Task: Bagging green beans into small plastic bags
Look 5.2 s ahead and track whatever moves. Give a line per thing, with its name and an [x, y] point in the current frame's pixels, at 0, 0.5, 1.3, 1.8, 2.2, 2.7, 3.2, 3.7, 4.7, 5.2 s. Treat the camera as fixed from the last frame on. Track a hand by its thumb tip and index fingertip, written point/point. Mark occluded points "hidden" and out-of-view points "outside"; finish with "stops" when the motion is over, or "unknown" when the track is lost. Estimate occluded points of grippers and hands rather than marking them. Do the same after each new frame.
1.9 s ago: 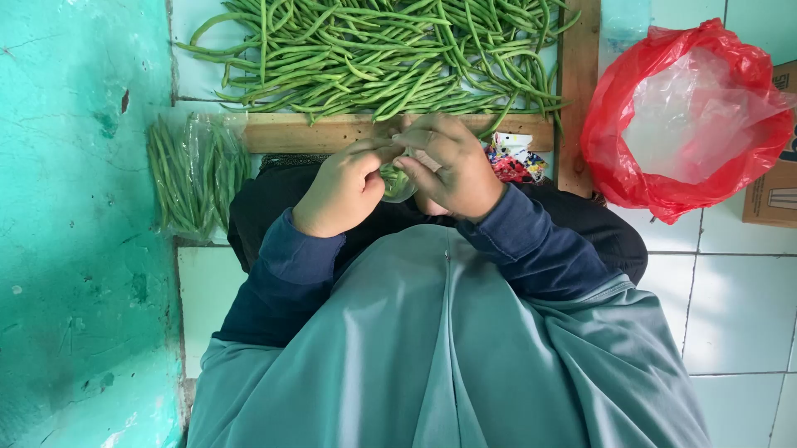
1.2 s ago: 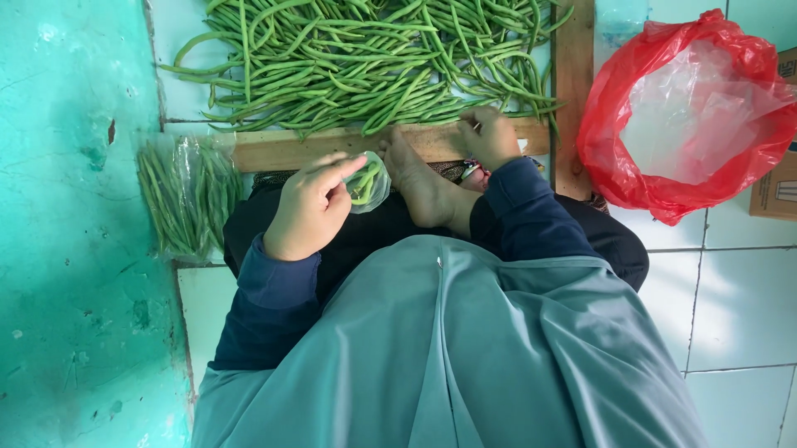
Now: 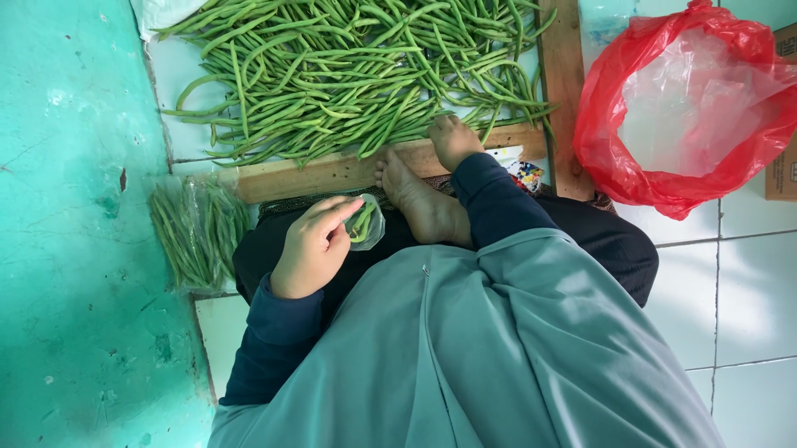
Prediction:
small clear plastic bag of green beans: [364, 223] [382, 232] [381, 234] [374, 237] [369, 251] [390, 228] [453, 193] [489, 192] [494, 179] [517, 169]
single green bean: hidden [482, 101] [469, 168] [418, 251] hidden hidden hidden hidden hidden hidden
left hand: [336, 224]/[360, 200] [355, 230]/[378, 209] [356, 233]/[380, 211] [353, 230]/[376, 208] [354, 230]/[378, 210] [368, 225]/[392, 204] [415, 227]/[401, 172] [449, 230]/[445, 227] [483, 254]/[482, 232] [474, 246]/[463, 211]
right hand: [441, 136]/[437, 139] [494, 89]/[497, 82] [494, 159]/[524, 126] [448, 251]/[473, 242] [365, 242]/[364, 234] [400, 238]/[402, 228] [474, 222]/[492, 220] [540, 207]/[546, 204] [506, 185]/[516, 180] [526, 175]/[537, 176]

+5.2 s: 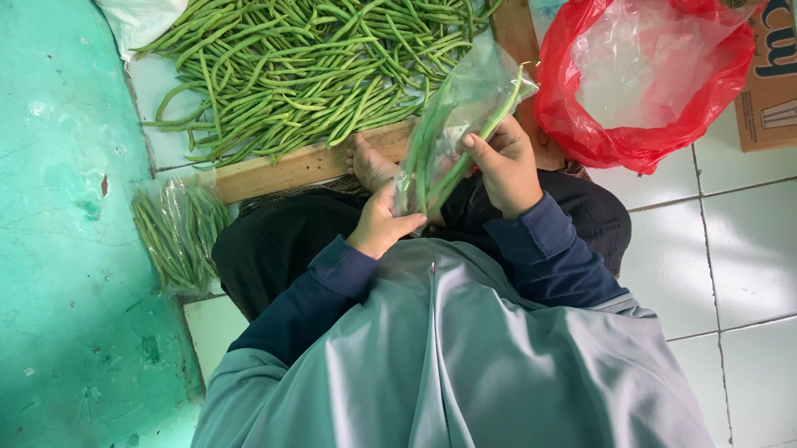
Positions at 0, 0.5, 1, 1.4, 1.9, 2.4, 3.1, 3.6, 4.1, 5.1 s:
small clear plastic bag of green beans: [458, 134] [441, 132] [405, 159] [386, 164] [370, 180] [371, 181] [377, 170] [369, 169] [357, 176] [366, 186]
left hand: [432, 217]/[418, 185] [370, 179]/[375, 164] [356, 167]/[356, 157] [368, 167]/[357, 159] [352, 165]/[341, 148] [360, 175]/[360, 159] [386, 186]/[379, 169] [382, 189]/[369, 163] [360, 183]/[361, 167] [367, 191]/[369, 166]
right hand: [462, 135]/[474, 136] [462, 159]/[469, 149] [486, 172]/[471, 130] [453, 172]/[456, 151] [425, 184]/[429, 167] [404, 181]/[404, 177] [444, 169]/[442, 155] [434, 185]/[430, 164] [411, 184]/[413, 181] [410, 190]/[415, 191]

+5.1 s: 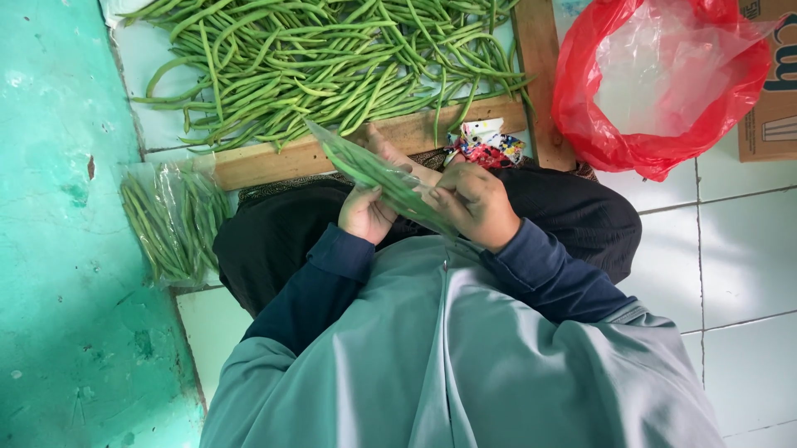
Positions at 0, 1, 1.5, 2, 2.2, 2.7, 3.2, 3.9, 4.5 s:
small clear plastic bag of green beans: [385, 180] [326, 149] [320, 145] [321, 146] [324, 146] [319, 172] [332, 156] [329, 150] [318, 148]
long green bean: hidden hidden hidden [466, 110] [503, 112] [487, 153] [526, 151] [502, 153] [509, 136]
left hand: [383, 185]/[386, 159] [330, 158]/[321, 147] [323, 151]/[313, 140] [322, 156]/[314, 147] [324, 162]/[316, 154] [319, 183]/[304, 163] [339, 175]/[321, 132] [329, 167]/[331, 136] [319, 163]/[306, 139]
right hand: [435, 189]/[440, 191] [472, 141]/[474, 136] [434, 138]/[430, 137] [503, 113]/[502, 107] [571, 130]/[575, 123] [564, 160]/[568, 153] [611, 179]/[614, 173] [592, 164]/[594, 157] [595, 154]/[598, 147]

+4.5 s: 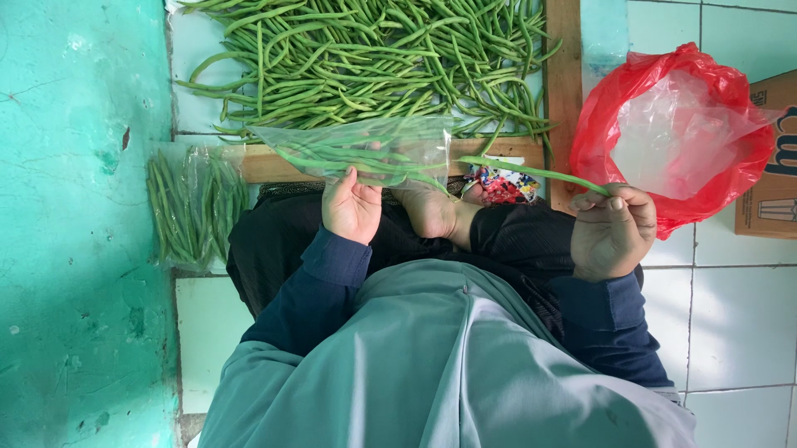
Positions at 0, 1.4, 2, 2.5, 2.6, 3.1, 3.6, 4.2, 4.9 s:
small clear plastic bag of green beans: [357, 153] [405, 198] [415, 208] [449, 215] [460, 235] [503, 265] [506, 244] [529, 176] [490, 146]
left hand: [355, 167]/[347, 143] [394, 189]/[395, 183] [406, 201]/[408, 199] [393, 195]/[395, 190] [400, 188]/[398, 183] [426, 278]/[449, 266] [443, 214]/[446, 196] [446, 218]/[450, 196] [473, 202]/[475, 189]
right hand: [615, 200]/[618, 194] [463, 208]/[466, 203] [454, 214]/[455, 204] [464, 228]/[461, 223] [480, 251]/[473, 243] [548, 217]/[542, 206] [583, 215]/[527, 174] [502, 197]/[514, 188] [475, 208]/[489, 184]

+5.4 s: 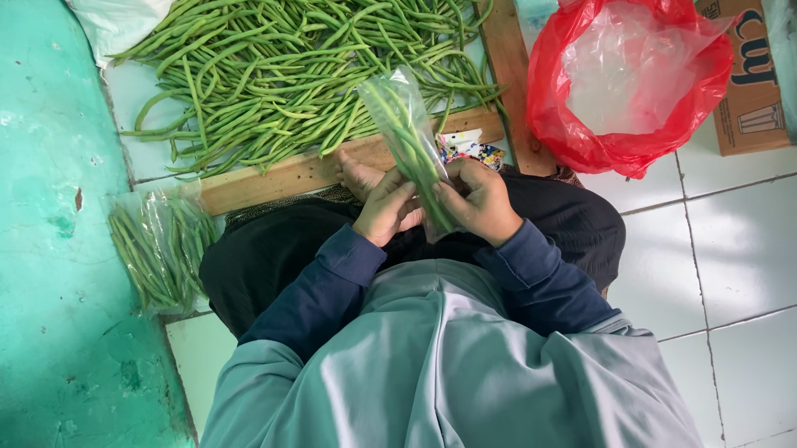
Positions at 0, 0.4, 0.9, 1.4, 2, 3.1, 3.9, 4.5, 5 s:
small clear plastic bag of green beans: [408, 147] [414, 143] [404, 141] [404, 146] [391, 152] [375, 152] [380, 152] [394, 150] [386, 149]
left hand: [416, 182]/[423, 166] [424, 187]/[416, 166] [422, 180]/[414, 154] [424, 185]/[413, 167] [405, 165]/[399, 162] [404, 189]/[392, 163] [406, 190]/[403, 167] [408, 187]/[401, 175] [395, 178]/[389, 180]
right hand: [432, 184]/[441, 179] [447, 169]/[445, 166] [433, 186]/[435, 165] [421, 194]/[423, 181] [414, 198]/[418, 191] [427, 194]/[436, 170] [424, 205]/[437, 166] [415, 212]/[428, 186] [404, 228]/[412, 200]

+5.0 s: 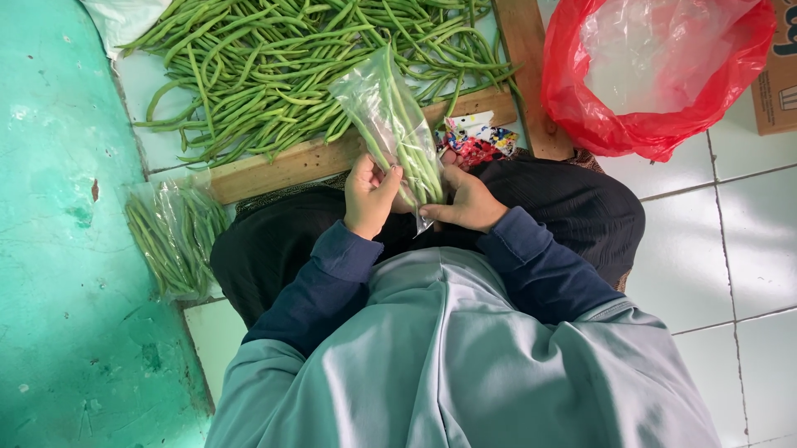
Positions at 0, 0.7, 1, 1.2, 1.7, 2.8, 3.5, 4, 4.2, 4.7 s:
small clear plastic bag of green beans: [392, 134] [396, 126] [399, 122] [399, 124] [381, 130] [368, 133] [387, 143] [396, 140] [396, 134] [387, 145]
left hand: [401, 165]/[395, 166] [420, 176]/[408, 170] [418, 182]/[411, 169] [414, 175]/[414, 160] [418, 172]/[413, 157] [396, 172]/[382, 132] [423, 182]/[418, 152] [413, 192]/[406, 173] [415, 188]/[412, 169] [418, 178]/[409, 165]
right hand: [411, 216]/[419, 188] [426, 205]/[431, 191] [420, 215]/[425, 195] [419, 217]/[425, 195] [429, 194]/[439, 168] [421, 217]/[418, 180] [424, 220]/[429, 202] [421, 218]/[427, 202] [422, 212]/[428, 206] [425, 210]/[429, 209]

